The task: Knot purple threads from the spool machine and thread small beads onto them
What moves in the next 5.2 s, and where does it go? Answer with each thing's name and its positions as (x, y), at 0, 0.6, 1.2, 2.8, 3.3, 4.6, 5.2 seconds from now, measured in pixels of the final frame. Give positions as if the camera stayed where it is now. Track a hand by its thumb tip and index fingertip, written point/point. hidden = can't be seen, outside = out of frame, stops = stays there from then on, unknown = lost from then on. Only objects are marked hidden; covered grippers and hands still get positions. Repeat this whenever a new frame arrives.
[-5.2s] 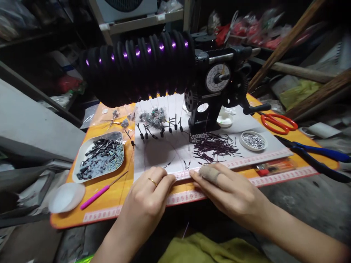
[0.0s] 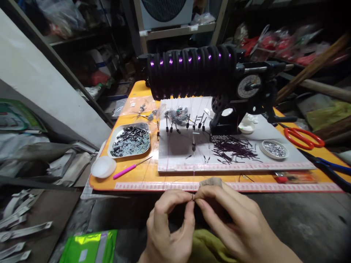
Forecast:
purple thread strand: (194, 191) (180, 191) (181, 189) (195, 189) (211, 203) (211, 178) (212, 179)
small silver swivel bead: (194, 198) (178, 197) hidden hidden hidden (207, 187) (208, 188)
left hand: (186, 205)/(184, 200) (173, 203)/(171, 202) (182, 204)/(179, 191) (205, 209)/(191, 212) (209, 208)/(196, 213) (203, 193)/(208, 199) (212, 190)/(208, 199)
right hand: (205, 200)/(197, 202) (191, 196)/(175, 187) (194, 196)/(180, 196) (301, 203)/(292, 200) (267, 241)/(263, 219) (231, 183)/(223, 184) (235, 179)/(226, 178)

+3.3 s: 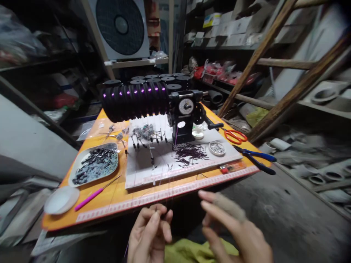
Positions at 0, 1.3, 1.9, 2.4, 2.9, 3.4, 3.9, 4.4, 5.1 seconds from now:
purple thread strand: (167, 205) (163, 182) (164, 182) (169, 185) (162, 185) (179, 185) (193, 188) (186, 190) (174, 188)
left hand: (164, 210)/(158, 219) (160, 198)/(163, 202) (164, 192)/(164, 202) (163, 197)/(166, 202) (159, 199)/(166, 198) (181, 198)/(178, 205) (198, 199)/(198, 204) (176, 205)/(187, 206) (170, 197)/(169, 205)
right hand: (207, 222)/(200, 204) (177, 182)/(167, 184) (179, 179)/(171, 179) (183, 201)/(172, 204) (157, 178)/(146, 182) (180, 208)/(179, 206) (215, 209)/(201, 206) (194, 200)/(185, 204) (178, 200)/(181, 211)

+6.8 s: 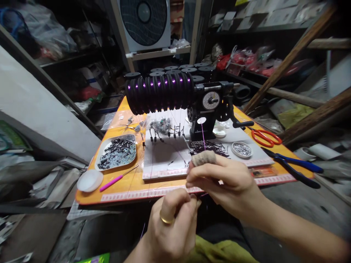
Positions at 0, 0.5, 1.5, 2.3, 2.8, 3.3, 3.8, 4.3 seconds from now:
purple thread strand: (200, 195) (197, 192) (197, 197) (197, 197) (196, 201) (200, 204) (195, 196) (196, 198)
left hand: (187, 203)/(199, 204) (194, 205)/(188, 216) (195, 207)/(193, 219) (195, 210)/(192, 220) (193, 209)/(192, 219) (195, 211)/(196, 218) (192, 208)/(189, 220) (188, 213)/(199, 214)
right hand: (192, 179)/(188, 188) (199, 211)/(205, 221) (198, 219)/(200, 217) (198, 221)/(201, 219) (196, 196)/(186, 194) (199, 214)/(196, 217) (201, 214)/(196, 217) (191, 192)/(190, 201)

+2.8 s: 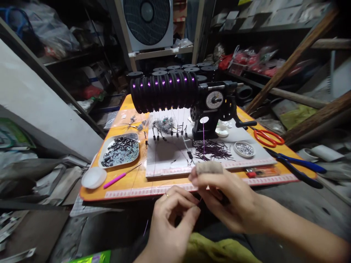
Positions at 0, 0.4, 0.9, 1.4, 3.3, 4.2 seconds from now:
purple thread strand: (200, 198) (204, 201) (198, 194) (200, 196) (193, 192) (194, 180)
small silver swivel bead: hidden hidden hidden hidden (196, 203) (193, 184)
left hand: (197, 206)/(196, 216) (199, 208)/(200, 215) (196, 205)/(193, 217) (192, 210)/(203, 211) (184, 169)/(183, 166) (188, 189)/(194, 188)
right hand: (201, 193)/(190, 192) (203, 211)/(200, 214) (205, 211)/(201, 214) (195, 190)/(194, 198) (201, 201)/(195, 199) (199, 184)/(197, 183)

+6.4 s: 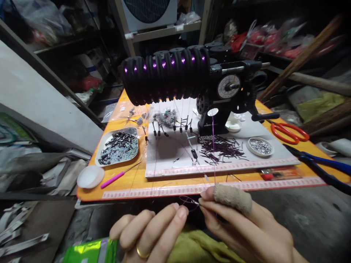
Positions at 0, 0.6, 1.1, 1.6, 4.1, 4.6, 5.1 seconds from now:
pink-handled hook tool: (115, 178) (115, 178) (115, 178) (115, 178) hidden hidden (148, 246)
purple thread strand: (189, 202) (198, 214) (188, 210) (181, 193) hidden hidden (155, 204)
small silver swivel bead: (196, 203) (200, 221) (184, 244) (161, 242) hidden hidden hidden
right hand: (207, 210)/(198, 207) (213, 214)/(207, 219) (197, 230)/(188, 239) (173, 229)/(165, 241) (326, 122)/(256, 159) (327, 163)/(321, 152) unknown

